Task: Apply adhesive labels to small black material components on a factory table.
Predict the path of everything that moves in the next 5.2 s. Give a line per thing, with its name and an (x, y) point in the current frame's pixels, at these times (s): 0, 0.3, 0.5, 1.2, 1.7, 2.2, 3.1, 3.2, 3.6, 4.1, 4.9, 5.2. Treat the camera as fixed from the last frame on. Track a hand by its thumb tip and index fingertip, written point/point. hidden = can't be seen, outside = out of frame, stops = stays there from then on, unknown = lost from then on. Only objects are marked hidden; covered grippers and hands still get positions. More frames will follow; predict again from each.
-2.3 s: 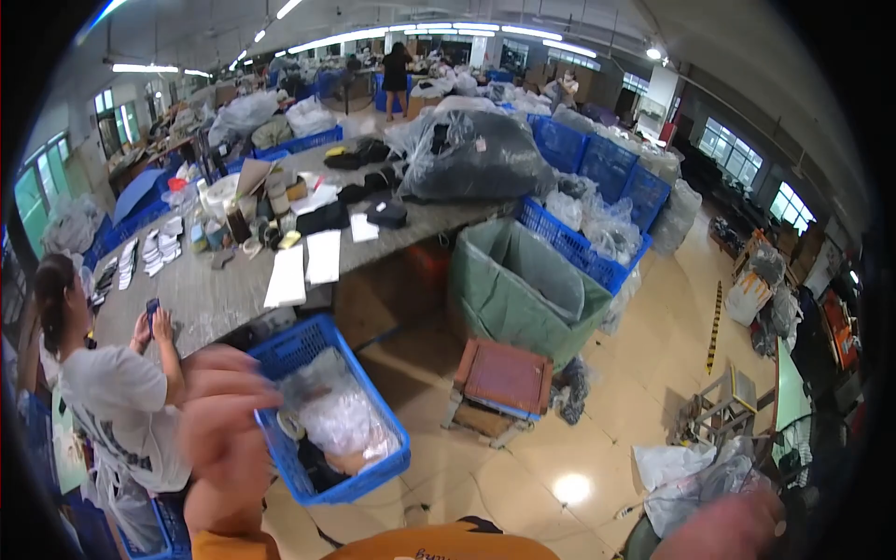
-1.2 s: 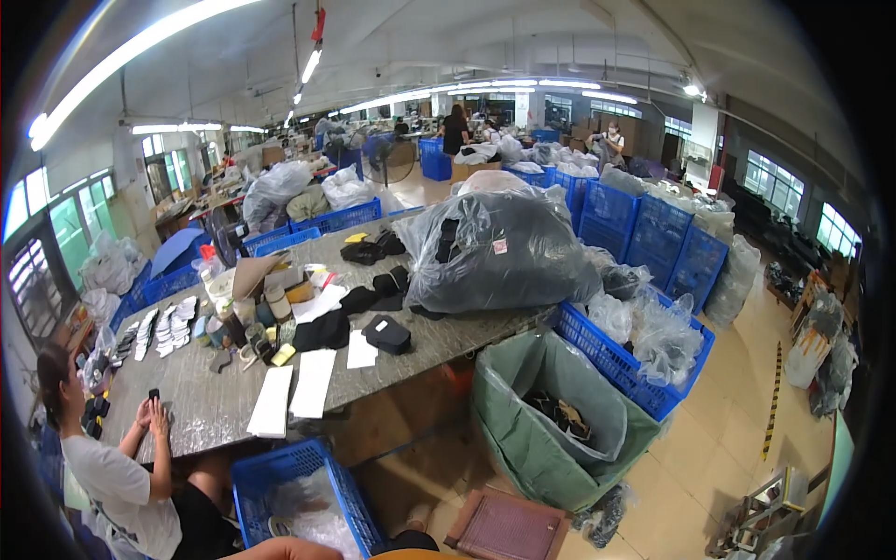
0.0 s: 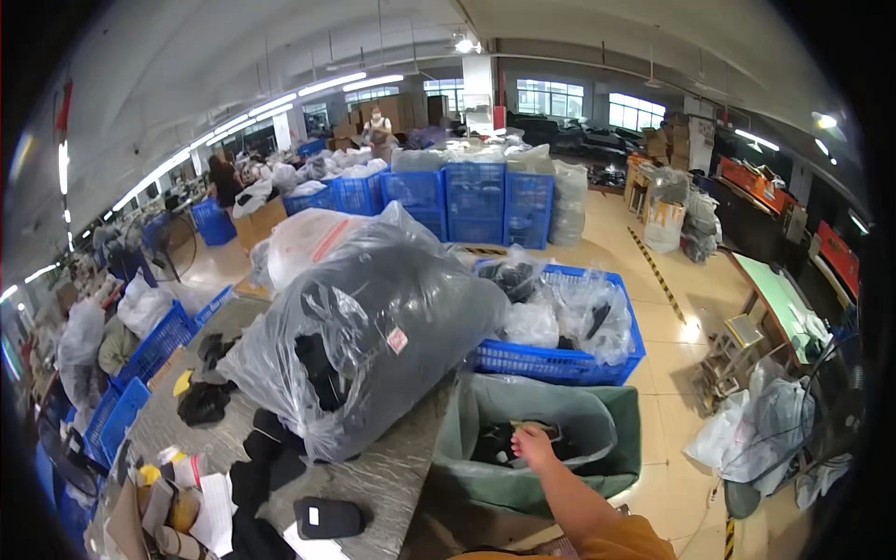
large clear plastic bag of black pieces: (367, 336) (367, 336) (388, 339) (428, 297) (439, 312) (439, 322) stops
stack of black fabric pieces: (329, 519) (329, 519) (329, 519) (329, 519) (329, 519) (329, 519) (369, 520) (371, 518) (358, 503) (346, 501) (361, 514) (352, 512)
black fabric piece with white label: (328, 517) (328, 517) (328, 517) (328, 517) (328, 517) (328, 517) (369, 520) (373, 518) hidden hidden (388, 518) (388, 515)
left hand: outside outside (305, 548)/(310, 548) (420, 407)/(410, 406) (449, 379)/(427, 358) (285, 417)/(347, 354) (375, 534)/(378, 535) (381, 529)/(377, 530) (339, 531)/(332, 523) (354, 513)/(335, 498) (380, 536)/(360, 538) (381, 523)/(362, 529)
right hand: (514, 433)/(513, 438) (531, 360)/(521, 366) (540, 323)/(522, 328) (561, 243)/(560, 241) (513, 258)/(512, 249) (418, 372)/(412, 368) (375, 518)/(378, 498) (378, 518)/(377, 497) (395, 508)/(364, 481) (396, 514)/(356, 486) (389, 519)/(371, 489) (380, 513)/(371, 488)

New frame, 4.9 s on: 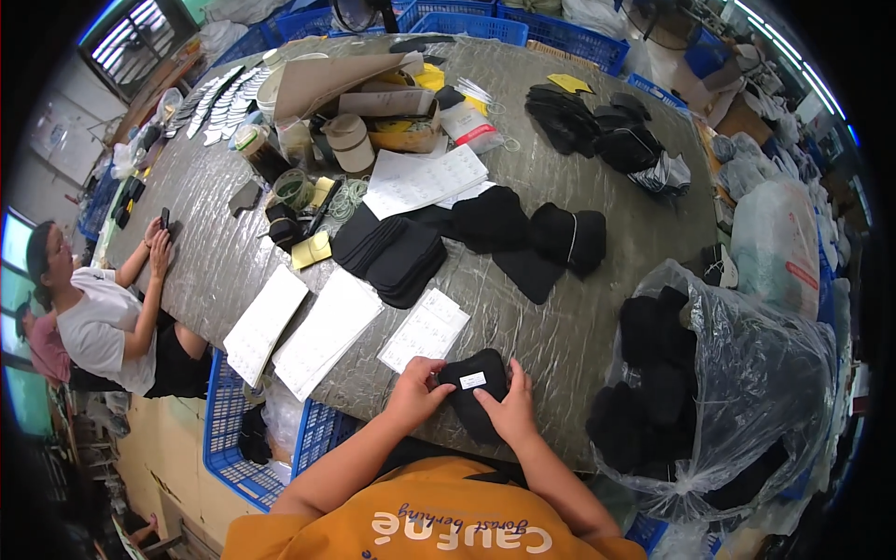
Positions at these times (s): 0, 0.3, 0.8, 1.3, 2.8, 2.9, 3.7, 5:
stack of black fabric pieces: (476, 398) (478, 395) (477, 391) (455, 392) stops
black fabric piece with white label: (476, 392) (479, 390) (479, 387) (476, 387) (460, 390) (457, 389) (540, 355) (540, 355)
small white label sheet: (424, 332) (424, 332) (424, 332) (424, 332) (424, 332) (424, 332) (435, 328) (399, 414)
left hand: (450, 389)/(441, 365) (468, 388)/(454, 366) (474, 385)/(459, 366) (469, 384)/(451, 362) (443, 392)/(432, 366) (440, 392)/(430, 365) (433, 342)/(416, 305) (405, 397)/(397, 397)
right hand: (475, 395)/(511, 362) (481, 382)/(513, 359) (490, 372)/(509, 360) (495, 380)/(504, 369) (482, 379)/(494, 376) (481, 378)/(492, 376) (483, 394)/(513, 353) (433, 403)/(433, 397)

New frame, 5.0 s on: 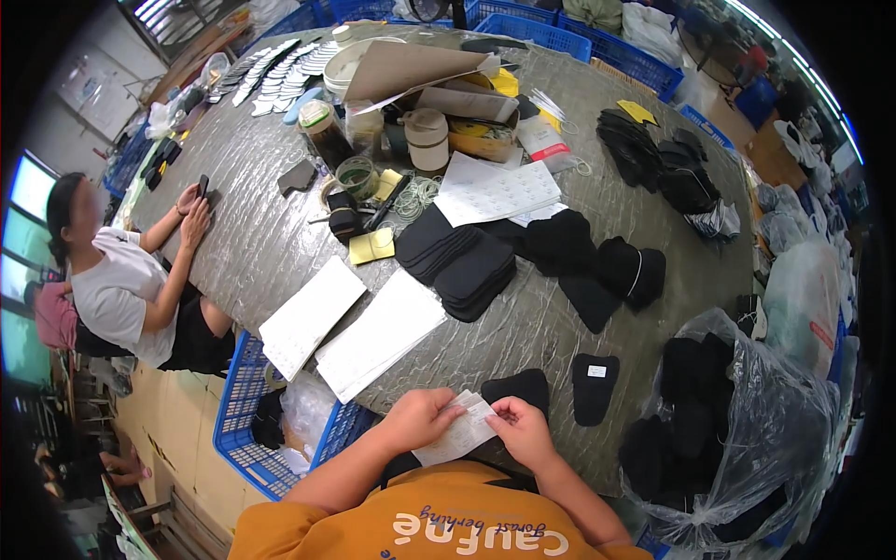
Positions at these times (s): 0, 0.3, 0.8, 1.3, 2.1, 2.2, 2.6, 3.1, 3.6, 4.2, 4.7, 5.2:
black fabric piece with white label: (518, 393) (518, 393) (518, 393) (518, 393) (524, 409) (524, 411) (533, 414) (521, 421) (511, 408) stops
small white label sheet: (456, 430) (457, 432) (486, 444) (454, 437) (457, 443) (461, 444) (470, 457) (493, 477) (501, 453) (501, 453) (495, 453) (469, 440)
small white adhesive label: hidden (483, 413) (539, 400) (524, 403) (568, 348) (572, 348) (571, 353) (571, 349) (575, 345) (566, 361) (566, 364) (538, 402)
left hand: (461, 412)/(450, 410) (462, 408)/(448, 411) (472, 443)/(469, 436) (486, 450)/(488, 441) (482, 459)/(484, 449) (482, 462)/(483, 453) (482, 473)/(486, 463) (490, 465)/(490, 462) (482, 438)/(482, 434) (491, 438)/(487, 437) (493, 450)/(488, 444) (493, 451)/(492, 441)
right hand: (484, 419)/(485, 412) (490, 417)/(493, 413) (546, 399)/(546, 400) (532, 404)/(535, 403) (539, 389)/(565, 360) (546, 388)/(572, 358) (554, 392)/(574, 360) (550, 395)/(572, 357) (540, 407)/(575, 359) (536, 408)/(565, 370) (539, 404)/(564, 374) (545, 407)/(550, 402)

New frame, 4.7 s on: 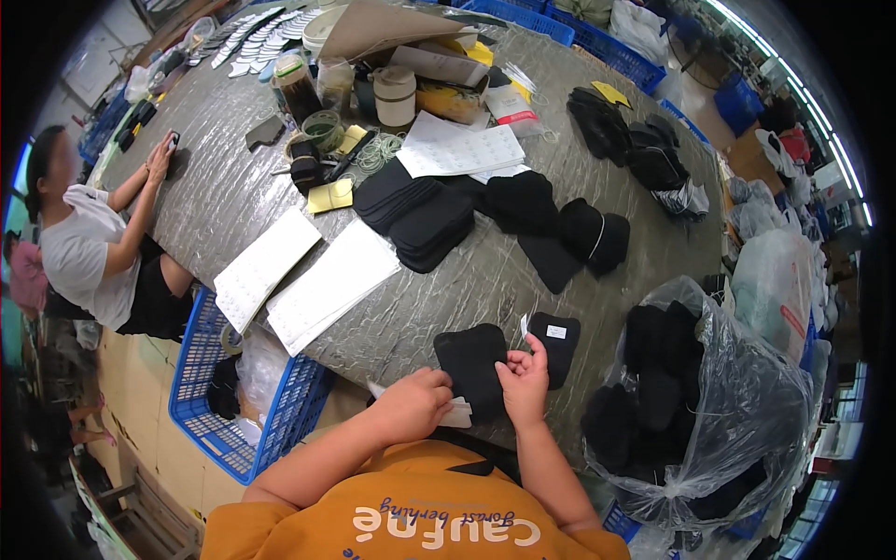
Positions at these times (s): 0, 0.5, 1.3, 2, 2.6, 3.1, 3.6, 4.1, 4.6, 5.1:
black fabric piece with white label: (472, 370) (472, 370) (472, 370) (472, 370) (472, 370) (472, 370) (472, 370) (472, 370) (474, 369) (499, 369)
small white label sheet: (448, 412) (421, 399) (415, 398) (415, 396) (416, 395) (416, 392) (417, 394) (419, 395) (420, 401) (440, 412)
small white adhesive label: (525, 325) (494, 360) (477, 363) (477, 361) (477, 360) (476, 356) (479, 355) (477, 357) (473, 355) (501, 351)
right hand: (496, 365)/(523, 335) (502, 367)/(507, 363) (487, 367)/(489, 368) (485, 368)/(491, 363) (485, 363)/(505, 354) (485, 360)/(505, 352) (478, 358)/(498, 351) (491, 358)/(508, 354) (496, 361)/(507, 363) (519, 360)/(528, 364)

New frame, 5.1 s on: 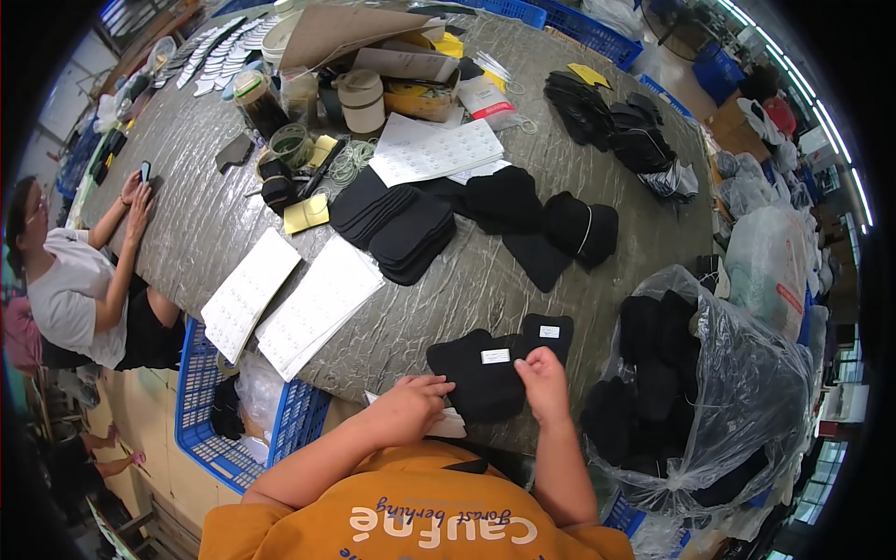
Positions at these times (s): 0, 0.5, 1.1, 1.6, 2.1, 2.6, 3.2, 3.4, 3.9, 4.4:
black fabric piece with white label: (494, 375) (554, 357) stops
black fabric piece with white label: (454, 364) (454, 364) (454, 364) (454, 364) (479, 373) (482, 371) (473, 376) (473, 376) (469, 367) (462, 364)
small white label sheet: (440, 421) (434, 414) (428, 419) (426, 415) (436, 423) (444, 435) (440, 435) (442, 432) (456, 407) (446, 411)
small white adhesive label: (496, 356) (552, 342) stops
small white adhesive label: hidden hidden hidden (511, 325) (525, 322) (522, 316) (520, 327) (524, 324) (527, 313) (517, 309)
left hand: (438, 419)/(437, 408) (434, 394)/(430, 392) (429, 394)/(423, 395) (448, 414)/(440, 407) (445, 419)/(438, 412) (442, 424)/(437, 418) (442, 421)/(440, 415) (443, 418)/(442, 412) (439, 399)/(439, 395) (431, 395)/(431, 396)
right hand: (515, 362)/(524, 365) (477, 383)/(479, 376) (458, 405)/(461, 402) (488, 363)/(509, 334) (503, 358)/(526, 331) (505, 356)/(527, 327) (497, 365)/(520, 337) (498, 364)/(524, 336) (498, 361)/(530, 328) (486, 364)/(518, 324)

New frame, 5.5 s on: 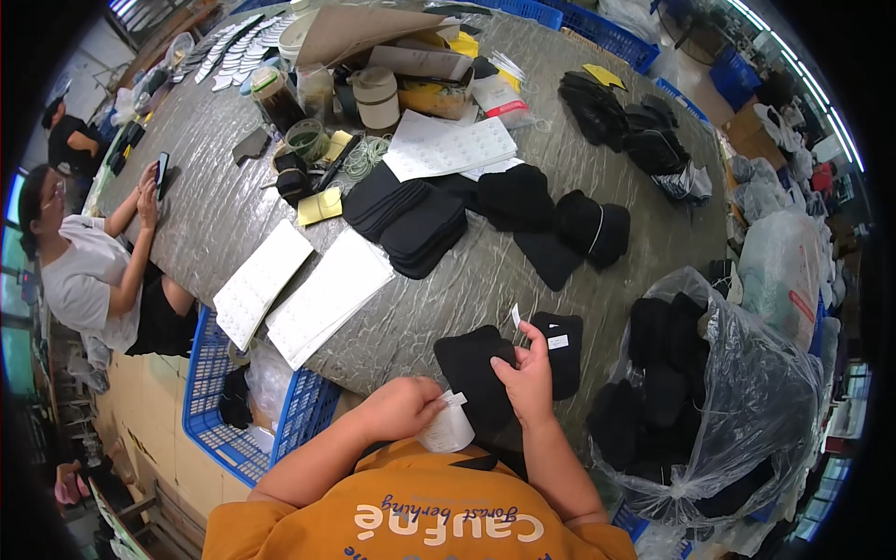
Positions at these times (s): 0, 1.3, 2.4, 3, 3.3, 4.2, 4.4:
small white label sheet: (445, 426) (443, 423) (439, 423) (439, 422) (436, 412) (428, 382) (417, 382)
small white adhesive label: (515, 316) (506, 367) (482, 370) stops
left hand: (441, 407)/(434, 407) (451, 409)/(453, 397) stops
right hand: (491, 361)/(516, 325) (513, 370)/(517, 367) (490, 369)/(492, 369) (488, 370)/(505, 356) (488, 367)/(504, 355) (496, 361)/(506, 355) (496, 360)/(505, 358)

